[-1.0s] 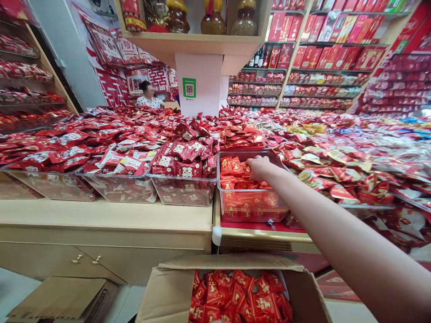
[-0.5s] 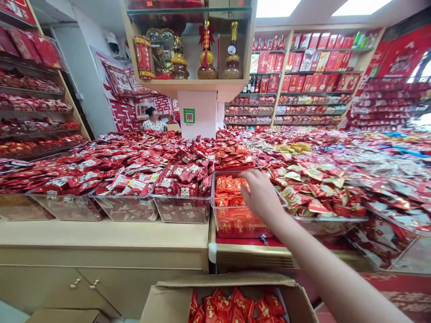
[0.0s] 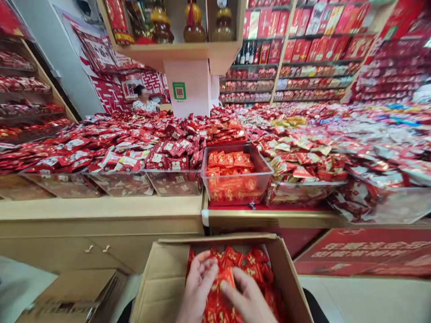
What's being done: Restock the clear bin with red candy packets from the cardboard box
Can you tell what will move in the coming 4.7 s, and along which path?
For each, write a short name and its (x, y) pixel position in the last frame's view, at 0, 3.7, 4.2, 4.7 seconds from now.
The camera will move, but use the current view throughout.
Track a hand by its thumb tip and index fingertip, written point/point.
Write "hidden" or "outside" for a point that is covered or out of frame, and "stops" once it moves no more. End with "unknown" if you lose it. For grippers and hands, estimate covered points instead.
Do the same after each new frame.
red candy packet: (224, 279) (229, 154) (221, 164) hidden
right hand: (224, 281)/(223, 283) (229, 155)/(229, 148) (225, 169)/(225, 167) (223, 166)/(221, 167)

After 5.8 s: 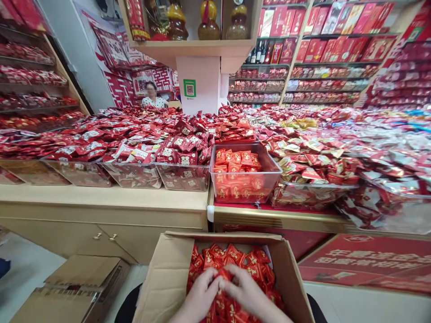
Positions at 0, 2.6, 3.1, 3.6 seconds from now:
red candy packet: (222, 275) (219, 157) (218, 156) hidden
right hand: (222, 284)/(221, 281) (221, 159)/(224, 160) (219, 156)/(223, 160) (219, 241)/(219, 230)

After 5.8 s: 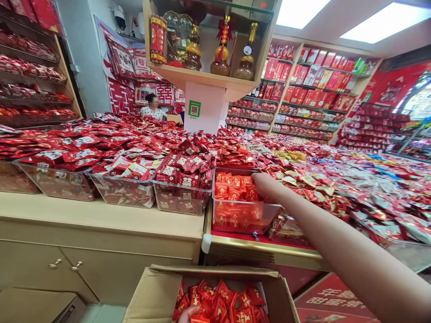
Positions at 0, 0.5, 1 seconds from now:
right hand: (260, 187)/(253, 186) (258, 189)/(254, 188) (222, 279)/(218, 264)

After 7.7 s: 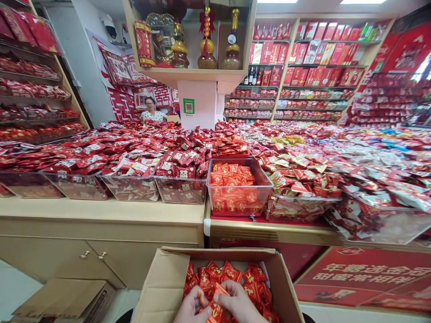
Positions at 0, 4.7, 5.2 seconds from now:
right hand: (215, 297)/(222, 297) (236, 167)/(237, 168) (241, 167)/(241, 170)

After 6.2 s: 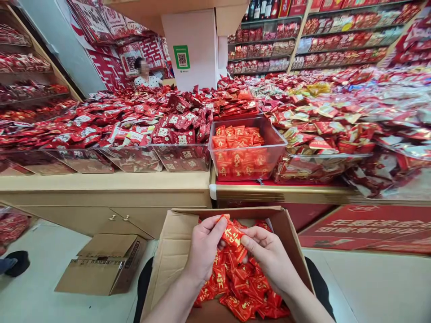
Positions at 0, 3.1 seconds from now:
right hand: (241, 240)/(238, 241) (233, 227)/(234, 232)

